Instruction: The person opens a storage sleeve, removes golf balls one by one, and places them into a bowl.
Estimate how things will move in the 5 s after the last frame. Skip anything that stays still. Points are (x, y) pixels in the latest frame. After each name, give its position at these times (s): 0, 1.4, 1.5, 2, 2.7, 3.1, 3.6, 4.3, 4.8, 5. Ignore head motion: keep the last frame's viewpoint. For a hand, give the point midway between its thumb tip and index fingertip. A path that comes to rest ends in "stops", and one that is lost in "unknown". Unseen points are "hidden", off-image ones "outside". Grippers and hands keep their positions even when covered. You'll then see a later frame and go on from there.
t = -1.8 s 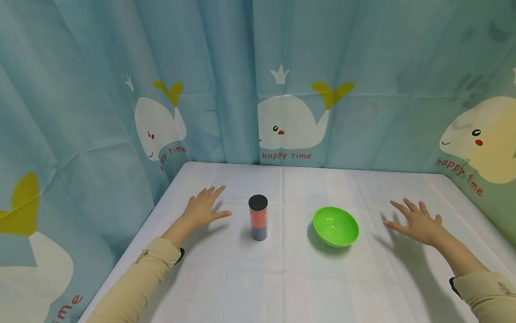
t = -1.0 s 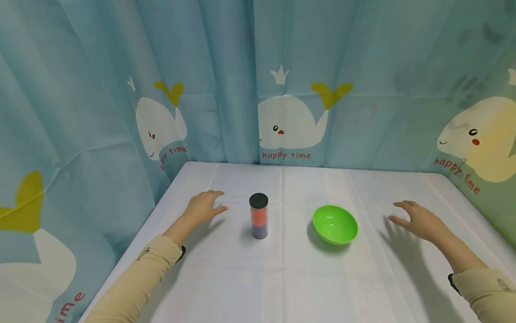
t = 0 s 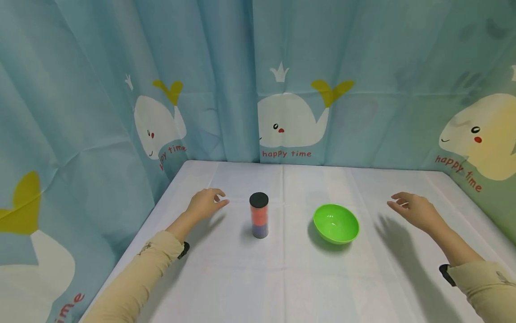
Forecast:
clear plastic golf ball sleeve: (260, 217) (260, 217) (260, 217) (260, 217) (260, 217) (259, 218) (263, 217) (268, 213) (271, 213) (272, 212)
black round lid: (259, 199) (259, 199) (259, 199) (259, 199) (259, 199) (259, 201) (268, 198) (280, 195) (289, 199) (293, 199)
orange golf ball: (259, 211) (259, 211) (259, 211) (259, 211) (259, 211) (259, 212) (265, 208) (275, 204) (280, 206) (282, 205)
orange golf ball: (260, 220) (260, 220) (260, 220) (260, 220) (260, 220) (260, 220) (263, 216) (267, 213) stops
left hand: (225, 200) (247, 207) (247, 208) (254, 212) (262, 216) (262, 218) (266, 214) (274, 210) (279, 212) (281, 213)
right hand: (390, 202) (351, 198) (347, 199) (332, 203) (320, 207) (316, 206) (311, 204) (301, 198) (295, 198) (293, 200)

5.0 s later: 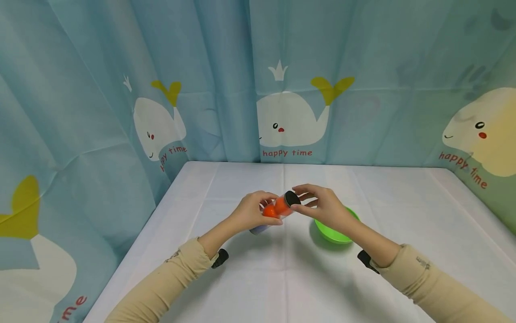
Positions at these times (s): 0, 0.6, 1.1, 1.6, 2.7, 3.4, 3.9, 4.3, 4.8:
black round lid: (293, 199) (296, 200) (297, 203) (296, 203) (299, 199) (303, 212) (296, 237) (295, 247) (294, 256)
orange golf ball: (271, 212) (271, 210) (273, 213) (271, 213) (268, 209) (262, 208) stops
left hand: (281, 213) (283, 212) (283, 214) (282, 213) (280, 209) (272, 206) (271, 207) stops
right hand: (293, 200) (293, 203) (294, 207) (294, 206) (299, 200) (303, 213) (296, 239) (295, 250) (294, 258)

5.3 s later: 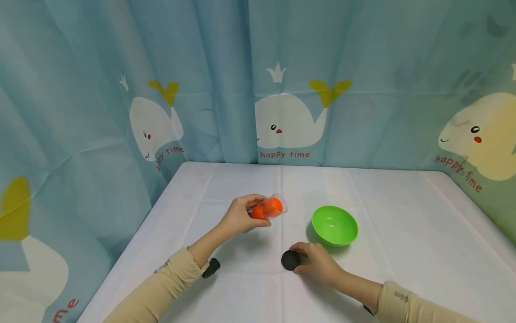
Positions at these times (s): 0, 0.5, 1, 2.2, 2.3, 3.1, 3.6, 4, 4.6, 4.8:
clear plastic golf ball sleeve: (266, 209) (267, 209) (269, 209) (274, 197) (275, 198) (278, 200) (277, 200) (276, 199) stops
orange golf ball: (273, 207) (274, 206) (275, 206) (283, 196) (283, 196) (288, 199) (287, 201) (285, 201) (284, 199) (290, 200)
orange golf ball: (259, 212) (260, 212) (261, 211) (267, 200) (267, 200) (271, 201) (272, 200) (271, 198) stops
left hand: (270, 213) (271, 213) (272, 212) (279, 203) (279, 202) (282, 203) (281, 205) (279, 203) (276, 200) (276, 200)
right hand: (292, 264) (294, 262) (295, 255) (305, 197) (304, 196) (302, 192) (299, 197) (298, 198) (293, 200) (293, 199)

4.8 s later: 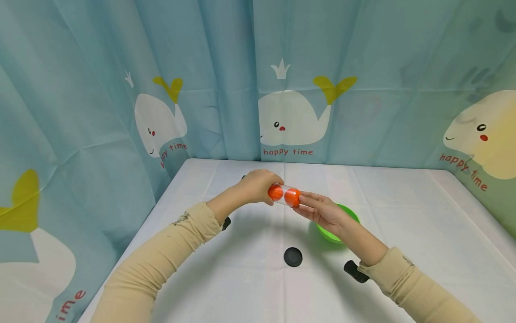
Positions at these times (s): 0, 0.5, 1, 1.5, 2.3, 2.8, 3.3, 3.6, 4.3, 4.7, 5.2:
clear plastic golf ball sleeve: (278, 193) (279, 192) (279, 192) (278, 194) (273, 196) (270, 200) (265, 202) stops
orange golf ball: (293, 197) (299, 195) (301, 193) (304, 195) (314, 200) (320, 204) (323, 210) (327, 213) (331, 221) (331, 227) (332, 228)
orange golf ball: (276, 192) (279, 191) (271, 191) (270, 193) (265, 197) (261, 202) (257, 205) stops
left hand: (279, 197) (280, 195) (280, 195) (279, 197) (275, 200) (271, 202) (267, 204) stops
right hand: (295, 196) (301, 194) (304, 192) (306, 194) (316, 198) (321, 203) (323, 209) (326, 214) (330, 224) (330, 231) (331, 231)

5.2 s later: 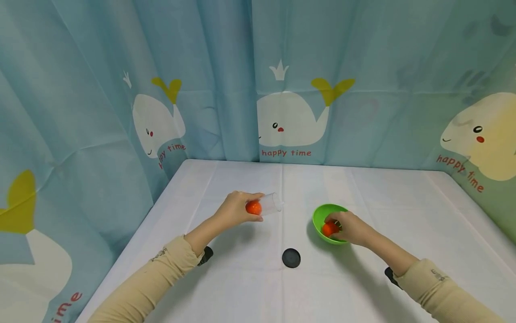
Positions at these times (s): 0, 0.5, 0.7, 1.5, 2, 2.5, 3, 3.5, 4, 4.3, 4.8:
clear plastic golf ball sleeve: (262, 205) (263, 205) (264, 204) (268, 203) (271, 201) (275, 200) (280, 198) (282, 199) (278, 196) (277, 193) (276, 192)
orange golf ball: (254, 208) (256, 207) (256, 207) (260, 204) (263, 202) (267, 200) (271, 198) (275, 198) (273, 196) (274, 195) (292, 198)
left hand: (264, 208) (266, 207) (266, 206) (270, 205) (273, 204) (278, 202) (282, 201) (284, 201) (281, 197) (280, 195) (277, 194)
right hand: (329, 232) (327, 233) (327, 231) (323, 209) (316, 203) (311, 197) (306, 195) (304, 195) (299, 197) stops

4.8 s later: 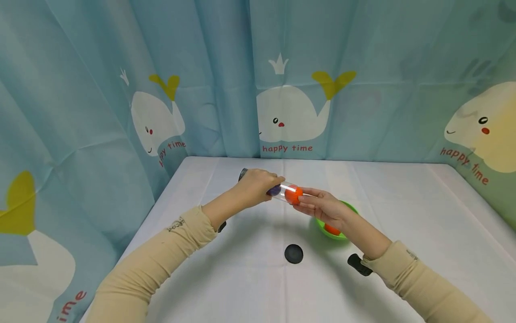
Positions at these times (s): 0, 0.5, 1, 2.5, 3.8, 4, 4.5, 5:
clear plastic golf ball sleeve: (277, 189) (275, 191) (274, 193) (267, 198) (263, 200) stops
orange golf ball: (293, 195) (296, 195) (297, 196) (325, 201) (339, 208) (341, 209) (343, 212) (342, 215)
left hand: (278, 191) (275, 194) (274, 195) (267, 200) (263, 202) stops
right hand: (297, 195) (298, 195) (299, 195) (325, 201) (338, 211) (340, 212) (342, 216) (342, 219)

